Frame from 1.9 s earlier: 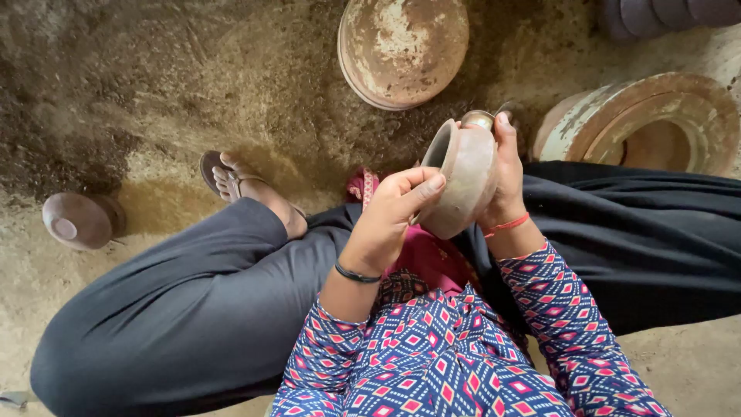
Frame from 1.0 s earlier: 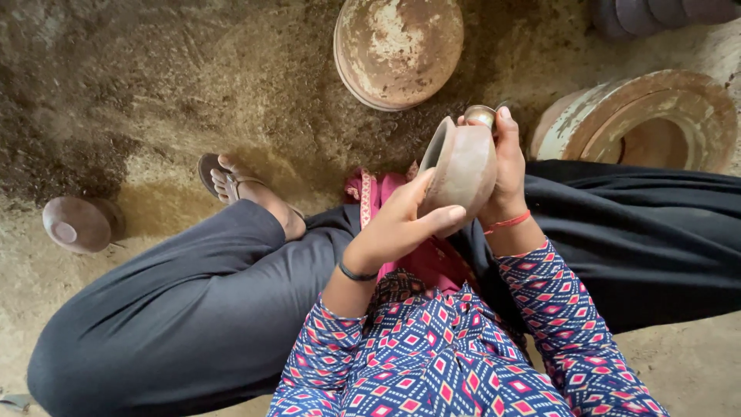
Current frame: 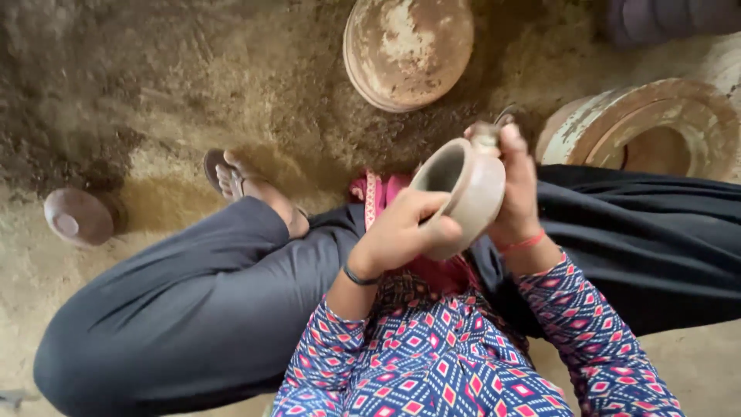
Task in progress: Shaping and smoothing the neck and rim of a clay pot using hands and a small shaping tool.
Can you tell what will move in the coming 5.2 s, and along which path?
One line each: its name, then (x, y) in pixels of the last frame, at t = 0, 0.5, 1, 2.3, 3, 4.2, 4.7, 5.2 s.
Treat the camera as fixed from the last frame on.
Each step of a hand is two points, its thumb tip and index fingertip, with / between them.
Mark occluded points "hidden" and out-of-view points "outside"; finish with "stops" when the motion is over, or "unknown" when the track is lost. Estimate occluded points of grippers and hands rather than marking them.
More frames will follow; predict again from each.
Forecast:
grey-brown clay pot: (460, 197) (439, 178) (433, 172) (467, 202) (456, 194) (403, 56) (411, 68) (414, 82)
small metal ring shaping tool: (484, 138) (450, 208) (453, 203) (485, 137) (483, 143) (463, 32) (451, 23) hidden
left hand: (457, 227)/(462, 228) (426, 182)/(447, 193) (421, 164)/(461, 173) (476, 252)/(470, 250) (447, 209)/(471, 206) (423, 100)/(424, 96) (447, 97)/(440, 84) (445, 125)/(444, 83)
right hand: (512, 130)/(474, 134) (429, 223)/(445, 173) (440, 220)/(448, 174) (514, 127)/(475, 131) (473, 155)/(471, 132) (478, 30)/(456, 12) (472, 11)/(436, 1) (359, 59)/(346, 78)

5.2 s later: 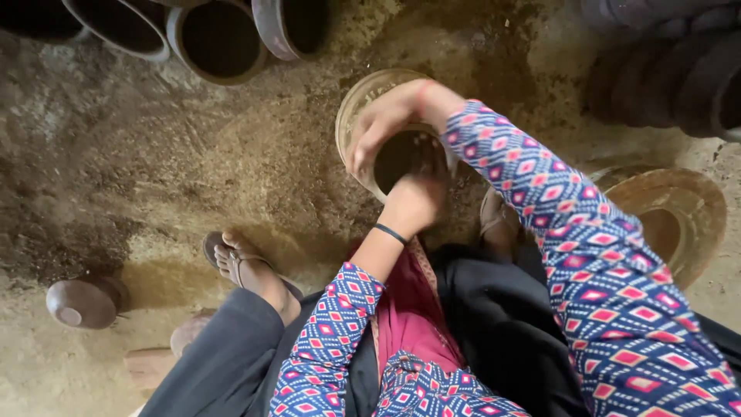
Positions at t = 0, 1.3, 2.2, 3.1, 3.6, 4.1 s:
grey-brown clay pot: (405, 160) (408, 163) (395, 126) (401, 120) (399, 123) (397, 142)
small metal ring shaping tool: hidden hidden (435, 98) (391, 43) (430, 88) hidden
left hand: (437, 194)/(434, 152) (456, 187)/(448, 172) (431, 151)/(422, 120) (419, 157)/(420, 117) (431, 152)/(428, 150) (431, 169)/(448, 157)
right hand: (350, 152)/(338, 162) (367, 179)/(361, 181) (455, 98)/(429, 73) (395, 38)/(359, 31) (450, 78)/(425, 57) (374, 173)/(358, 175)

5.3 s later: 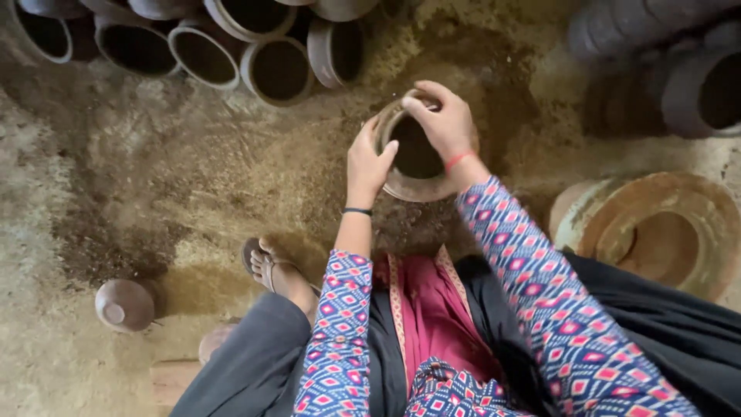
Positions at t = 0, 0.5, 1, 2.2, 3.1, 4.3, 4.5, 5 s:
grey-brown clay pot: (417, 144) (426, 138) (414, 123) (502, 294) (490, 317) (435, 290) (448, 283) (466, 325)
small metal ring shaping tool: hidden (414, 103) hidden (532, 272) (554, 280) (510, 250) (533, 246) (492, 331)
left hand: (395, 142)/(376, 115) (393, 130)/(389, 100) (389, 134)/(373, 110) (472, 287)/(470, 277) (419, 280)/(434, 285) (356, 258)/(410, 242) (362, 262)/(411, 243) (455, 328)/(454, 308)
right hand: (412, 94)/(422, 79) (411, 124)/(401, 88) (432, 170)/(448, 143) (515, 300)/(519, 234) (564, 318)/(525, 240) (542, 265)/(503, 221) (575, 265)/(513, 204) (475, 357)/(463, 297)

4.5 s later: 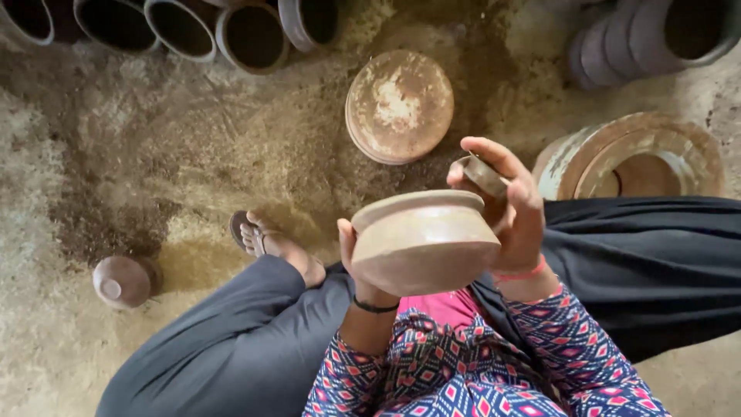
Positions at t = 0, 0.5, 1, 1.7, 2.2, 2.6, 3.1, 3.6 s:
grey-brown clay pot: (424, 241) (426, 255) (447, 250) (421, 221) (421, 248) (420, 252) (354, 233) (427, 239)
small metal ring shaping tool: (485, 177) (440, 243) (505, 205) (450, 156) (429, 221) (458, 230) (464, 213) (472, 204)
left hand: (341, 223)/(388, 204) (415, 257)/(416, 242) (401, 248)/(399, 255) (366, 211)/(387, 209) (365, 223)/(425, 214) (350, 243)/(398, 246) (320, 218)/(364, 223) (365, 225)/(373, 252)
right hand: (520, 186)/(469, 143) (427, 274)/(410, 210) (526, 239)/(499, 181) (450, 165)/(431, 132) (421, 242)/(410, 191) (448, 254)/(437, 193) (482, 221)/(468, 183) (489, 223)/(457, 165)

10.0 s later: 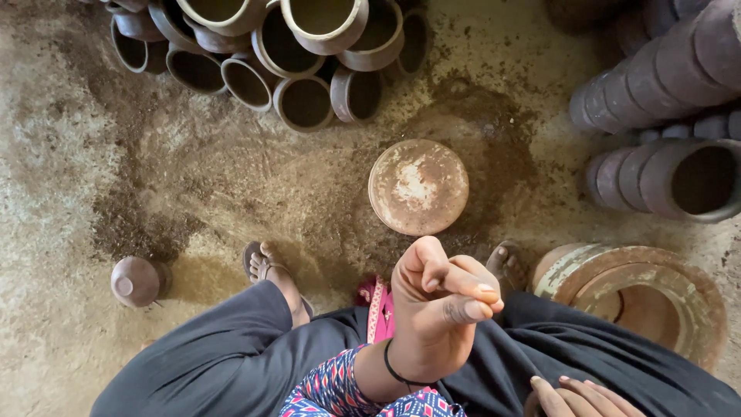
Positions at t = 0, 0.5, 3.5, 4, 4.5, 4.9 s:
grey-brown clay pot: hidden hidden (398, 259) (394, 271) (390, 253) (381, 281)
small metal ring shaping tool: hidden (689, 338) hidden hidden hidden (405, 239)
left hand: (482, 305)/(437, 283) outside (321, 292)/(315, 297) (317, 295)/(314, 299) (308, 292)/(310, 292) (342, 310)/(382, 278)
right hand: (546, 379)/(540, 379) (672, 352)/(670, 286) unknown

